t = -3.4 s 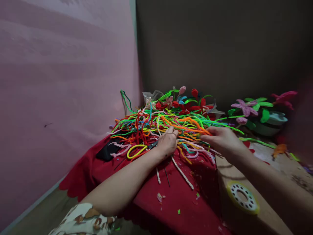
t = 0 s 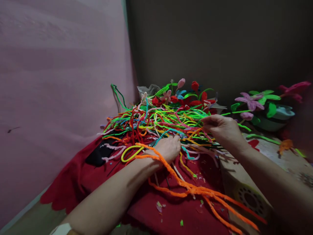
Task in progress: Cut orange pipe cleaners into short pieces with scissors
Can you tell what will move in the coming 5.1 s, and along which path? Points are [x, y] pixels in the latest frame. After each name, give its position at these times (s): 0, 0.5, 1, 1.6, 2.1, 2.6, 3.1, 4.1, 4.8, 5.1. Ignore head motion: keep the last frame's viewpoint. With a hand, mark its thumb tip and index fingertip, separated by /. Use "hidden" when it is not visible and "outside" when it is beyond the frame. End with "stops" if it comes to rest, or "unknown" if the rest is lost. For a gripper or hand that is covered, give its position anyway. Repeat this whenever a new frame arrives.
bunch of orange pipe cleaners: [193, 189] [193, 189] [192, 177] [183, 183] stops
orange pipe cleaner: hidden hidden hidden hidden hidden hidden [145, 134] [149, 112] [157, 129] [162, 130]
left hand: [176, 146]/[176, 148] [176, 144]/[178, 145] [178, 144]/[180, 144] [171, 143]/[173, 146] [146, 128]/[149, 124] [141, 121]/[144, 120] [145, 135]/[141, 139] [136, 112]/[138, 112] [155, 127]/[156, 127] [154, 130]/[154, 131]
right hand: [205, 126]/[201, 122] [199, 151]/[196, 152] [197, 173]/[197, 182] [192, 156]/[191, 163] [182, 142]/[181, 134] [186, 140]/[185, 140] [186, 139]/[185, 140] unknown

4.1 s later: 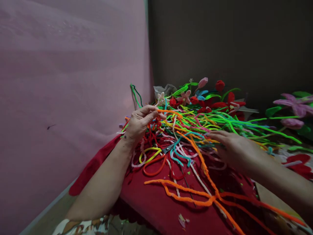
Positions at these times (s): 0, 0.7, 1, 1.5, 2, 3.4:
orange pipe cleaner: [172, 113] [179, 131] [184, 132] [217, 162] [223, 191] hidden
left hand: [159, 112]/[161, 112] [178, 129]/[178, 129] [174, 132]/[174, 132] [177, 139]/[176, 142] [149, 106]/[152, 108] [144, 114]/[146, 113]

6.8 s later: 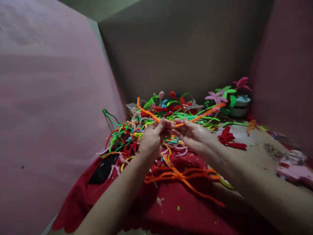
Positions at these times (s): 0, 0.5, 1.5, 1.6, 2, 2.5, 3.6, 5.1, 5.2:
orange pipe cleaner: [177, 125] [183, 131] [198, 122] [193, 131] [185, 140] [186, 142] [197, 134] [195, 139] [195, 140]
scissors with red and yellow handles: [131, 161] [131, 161] [139, 160] [139, 159] [128, 156] [119, 135] [172, 138] [175, 143] [175, 143]
left hand: [167, 119]/[171, 124] [166, 122]/[169, 123] [135, 166]/[135, 164] [133, 165]/[135, 163] [131, 161]/[133, 158] [123, 146]/[124, 137] [162, 145]/[175, 132] [168, 147]/[174, 137] [167, 147]/[174, 138]
right hand: [182, 119]/[178, 121] [201, 111]/[198, 119] [200, 126]/[193, 128] [195, 133]/[188, 135] [186, 144]/[181, 147] [186, 145]/[185, 151] [198, 137]/[197, 143] [196, 141]/[207, 149] [196, 141]/[208, 149]

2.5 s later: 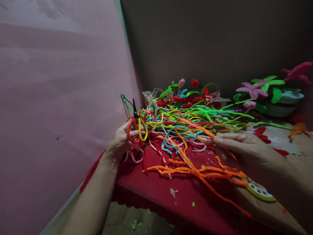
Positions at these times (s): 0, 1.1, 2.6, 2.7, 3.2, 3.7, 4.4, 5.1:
orange pipe cleaner: [213, 137] [228, 130] [223, 136] [223, 136] [218, 135] [216, 136] [212, 139] [223, 133]
scissors with red and yellow handles: [136, 120] [193, 131] [197, 136] [197, 137] [195, 138] [194, 133] [197, 128] [202, 137]
left hand: [141, 132]/[141, 124] [180, 136]/[196, 124] [187, 139]/[195, 130] [186, 140]/[195, 131] [185, 143]/[193, 134] [186, 141]/[195, 130] [199, 139]/[199, 125] [189, 144]/[200, 130]
right hand: [213, 140]/[209, 147] [230, 133]/[226, 140] [225, 138]/[238, 148] [225, 138]/[240, 149] [222, 137]/[236, 146] [218, 138]/[220, 148] [217, 141]/[215, 144] [226, 136]/[223, 137]

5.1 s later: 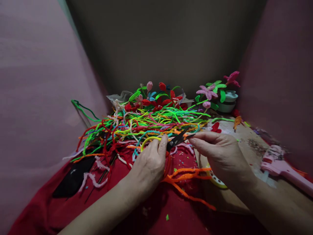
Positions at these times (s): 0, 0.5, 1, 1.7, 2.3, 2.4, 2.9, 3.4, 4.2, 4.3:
orange pipe cleaner: [187, 137] [187, 138] [187, 139] [185, 139] [174, 147] [173, 149] [184, 141] [187, 140] stops
scissors with red and yellow handles: [170, 144] [169, 145] [169, 148] [155, 131] [163, 138] [162, 139] [162, 142] [165, 146] stops
left hand: [159, 152]/[167, 136] [157, 153]/[165, 137] [157, 155]/[165, 141] [159, 145]/[157, 127] [177, 151]/[169, 134] [177, 151]/[169, 134] [154, 153]/[163, 134] [154, 155]/[163, 140] [153, 156]/[164, 142] [154, 157]/[165, 142]
right hand: [189, 140]/[187, 142] [189, 141]/[189, 143] [188, 140]/[190, 145] [187, 141]/[184, 144] [177, 152]/[169, 152] [176, 153]/[168, 152] [185, 142]/[182, 146] [188, 142]/[188, 148] [191, 138]/[204, 149] [191, 139]/[204, 150]

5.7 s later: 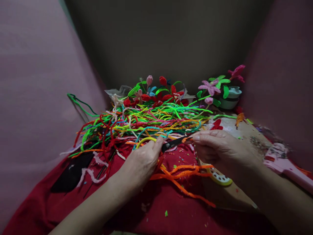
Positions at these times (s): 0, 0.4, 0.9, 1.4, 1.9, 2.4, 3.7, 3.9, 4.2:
orange pipe cleaner: [188, 138] [185, 139] [175, 149] [172, 152] [174, 155] [175, 157] [173, 151] [175, 144] [172, 137]
scissors with red and yellow handles: [165, 146] [148, 131] [156, 137] [161, 141] [158, 139] [159, 139] [154, 137] [146, 132] [166, 147]
left hand: [153, 155]/[163, 140] [160, 142]/[157, 127] [169, 151]/[164, 136] [171, 153]/[169, 136] [175, 154]/[168, 136] [177, 157]/[168, 137] [170, 148]/[167, 137] [156, 142]/[154, 127] [153, 157]/[163, 136]
right hand: [192, 137]/[207, 147] [191, 138]/[194, 146] [186, 151]/[180, 153] [176, 154]/[170, 161] [176, 156]/[173, 160] [175, 157]/[173, 161] [178, 151]/[187, 160] [180, 145]/[192, 156] [185, 142]/[196, 151]

